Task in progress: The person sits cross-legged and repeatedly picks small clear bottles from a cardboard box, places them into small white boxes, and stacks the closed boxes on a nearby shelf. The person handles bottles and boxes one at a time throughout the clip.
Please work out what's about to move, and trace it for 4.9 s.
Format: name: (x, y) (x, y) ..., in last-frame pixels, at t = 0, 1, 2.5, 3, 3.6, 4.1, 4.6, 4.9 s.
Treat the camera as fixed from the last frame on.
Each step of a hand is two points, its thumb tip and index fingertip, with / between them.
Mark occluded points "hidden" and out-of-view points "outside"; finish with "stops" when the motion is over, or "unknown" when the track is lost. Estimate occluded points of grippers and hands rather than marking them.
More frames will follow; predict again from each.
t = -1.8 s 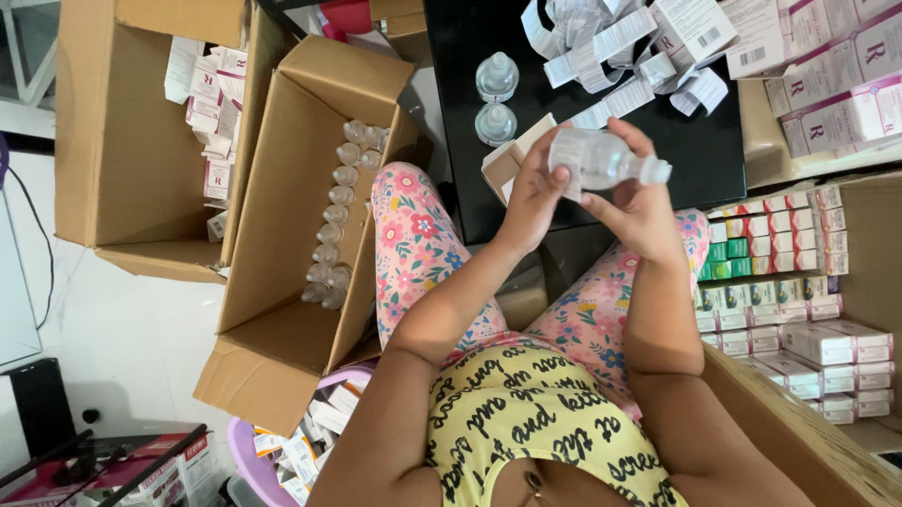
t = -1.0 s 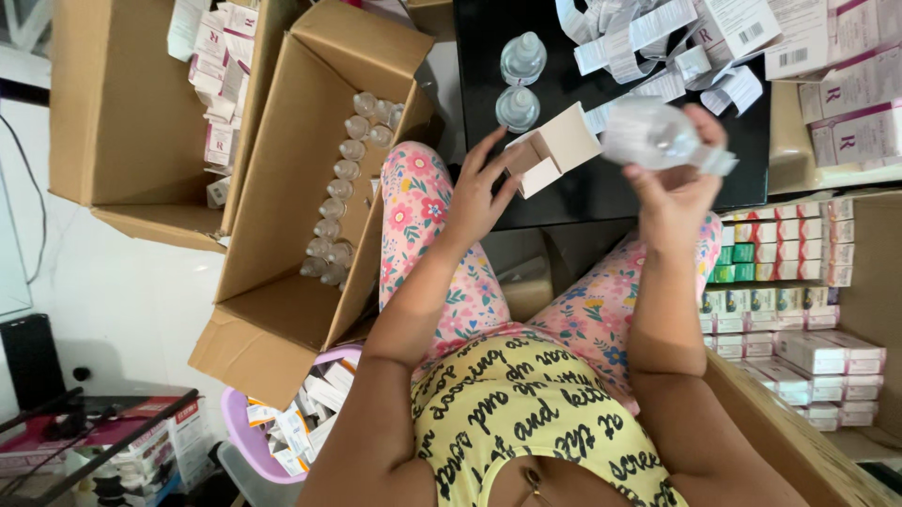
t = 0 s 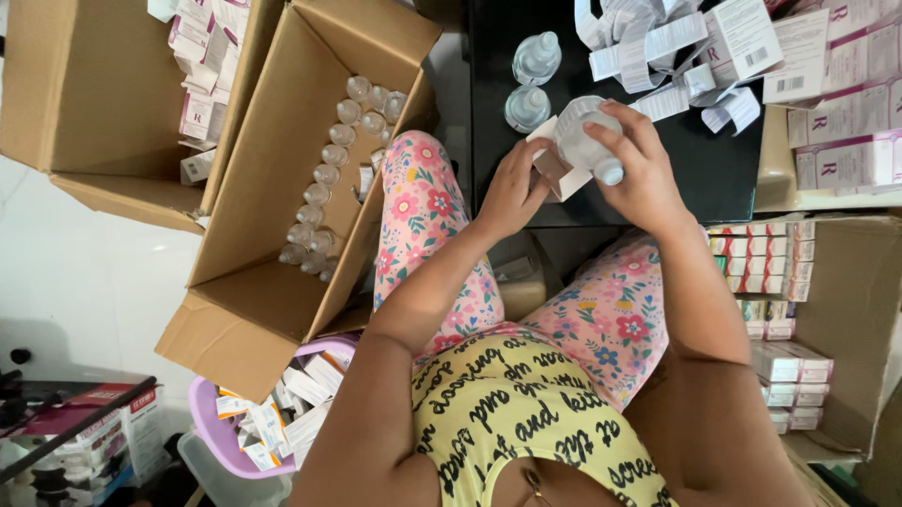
small clear bottle wrapped in a leaflet: (588, 137) (556, 180) (557, 178) (559, 176) (561, 175) (561, 175) hidden hidden
small white and pink box: (558, 163) (562, 176) (570, 176) (588, 171) (581, 170) (569, 171) (567, 177) (563, 176)
left hand: (558, 184)/(548, 140) (563, 210)/(548, 135) (556, 205)/(563, 145) (553, 180)/(588, 126) (541, 144)/(564, 100) (559, 216)/(541, 138) (564, 200)/(550, 153) (551, 213)/(540, 151)
right hand: (596, 167)/(590, 127) (582, 196)/(547, 163) (571, 229)/(559, 193) (572, 228)/(573, 202) (553, 234)/(553, 206) (609, 207)/(619, 195) (589, 187)/(597, 173) (543, 207)/(554, 183)

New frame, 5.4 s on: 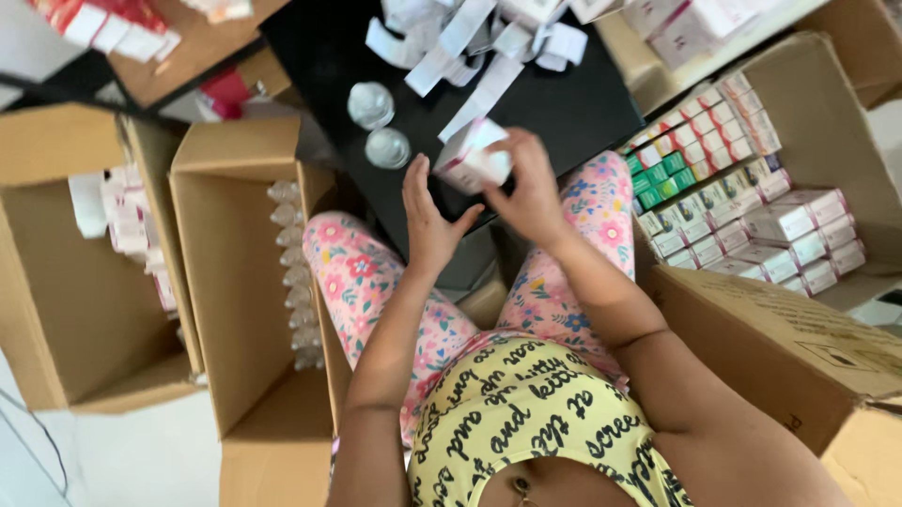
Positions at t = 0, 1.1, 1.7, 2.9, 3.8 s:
small clear bottle: (386, 148) (386, 148) (386, 148) (386, 148) (437, 187)
folded white paper leaflet: (479, 100) (479, 100) (479, 100) (444, 164) (460, 167)
left hand: (475, 206)/(424, 162) (467, 198)/(445, 169) (467, 197)/(445, 168) (410, 165)/(353, 146) (465, 200)/(422, 147)
right hand: (489, 183)/(494, 151) outside (753, 11)/outside (463, 190)/(462, 168) (464, 147)/(460, 152)

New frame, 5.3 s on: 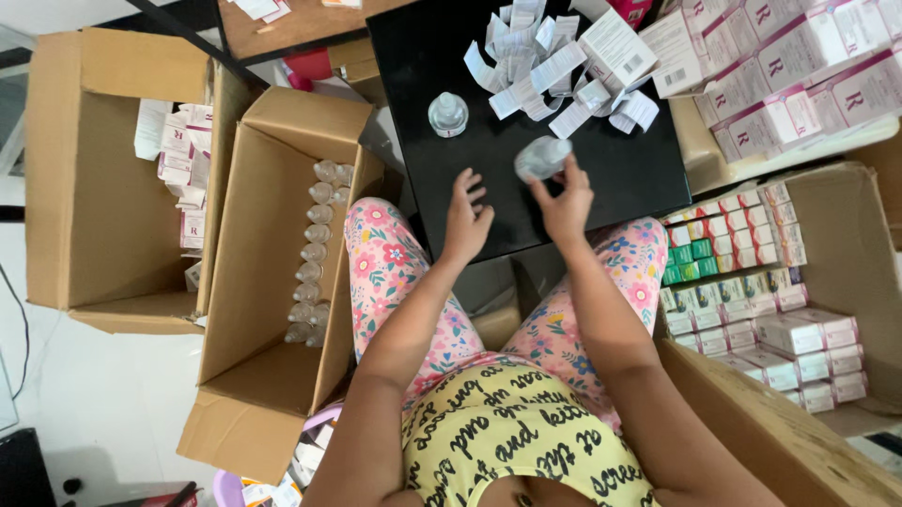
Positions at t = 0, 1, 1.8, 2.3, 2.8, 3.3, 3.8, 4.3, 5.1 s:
small clear bottle: (541, 159) (605, 140) (597, 156) stops
folded white paper leaflet: (536, 158) (601, 139) (584, 132) stops
small white and pink box: (616, 49) (628, 25) (494, 88) (470, 148) (484, 145) (576, 178) (569, 210) (553, 213) (495, 165)
left hand: (488, 207)/(468, 169) (640, 69)/outside (533, 161)/(489, 102) (478, 170)/(458, 158) (506, 178)/(461, 158) (540, 227)/(515, 183) (531, 228)/(536, 201) (541, 251)/(536, 181) (522, 192)/(465, 144)
right hand: (533, 181)/(567, 152) (592, 164)/(629, 134) (575, 181)/(626, 140) (528, 180)/(542, 153) (536, 180)/(535, 182) (581, 179)/(540, 163) (582, 174)/(537, 169) (579, 186)/(539, 170) (574, 168)/(651, 138)

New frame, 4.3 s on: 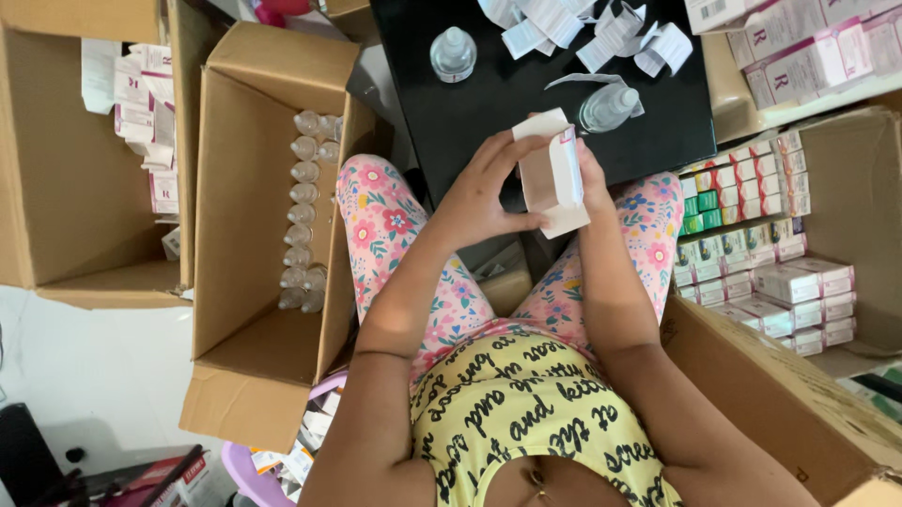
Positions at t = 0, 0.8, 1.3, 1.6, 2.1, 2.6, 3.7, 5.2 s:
small clear bottle: (607, 108) (607, 108) (603, 132) (608, 141) (596, 142) (584, 127) (466, 155) hidden
folded white paper leaflet: (589, 80) (589, 80) (570, 122) (579, 131) (569, 144) (569, 133) hidden hidden
small white and pink box: (552, 175) (489, 120) (500, 119) (487, 124) (487, 124) (487, 124) (515, 123) (514, 122)
left hand: (542, 218)/(538, 141) (520, 151)/(457, 97) (532, 165)/(474, 114) (586, 204)/(574, 147) (569, 184)/(557, 125) (572, 196)/(558, 134) (517, 169)/(467, 96) (514, 167)/(471, 96)
right hand: (582, 144)/(538, 126) (575, 123)/(661, 89) (591, 161)/(606, 107) (602, 172)/(602, 119) (585, 172)/(599, 114) (576, 157)/(610, 105) (522, 153)/(479, 119) (546, 105)/(558, 90)

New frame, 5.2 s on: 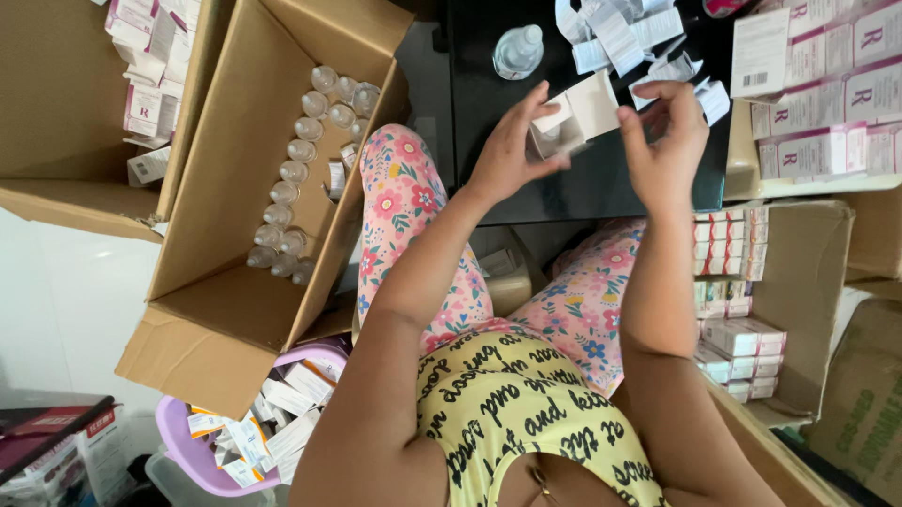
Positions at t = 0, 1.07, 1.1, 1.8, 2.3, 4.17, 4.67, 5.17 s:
small white and pink box: (567, 121) (564, 126) (573, 125) (837, 238) (766, 300) hidden hidden hidden
left hand: (563, 165)/(542, 84) (579, 151)/(563, 101) (590, 155)/(572, 100) (768, 194)/(791, 151) (770, 187)/(780, 174) (791, 189)/(799, 175) outside (881, 230)/outside
right hand: (619, 108)/(634, 96) (576, 165)/(598, 137) (586, 165)/(610, 137) (833, 241)/(875, 266) (769, 281)/(788, 316) (837, 252)/(876, 273) unknown

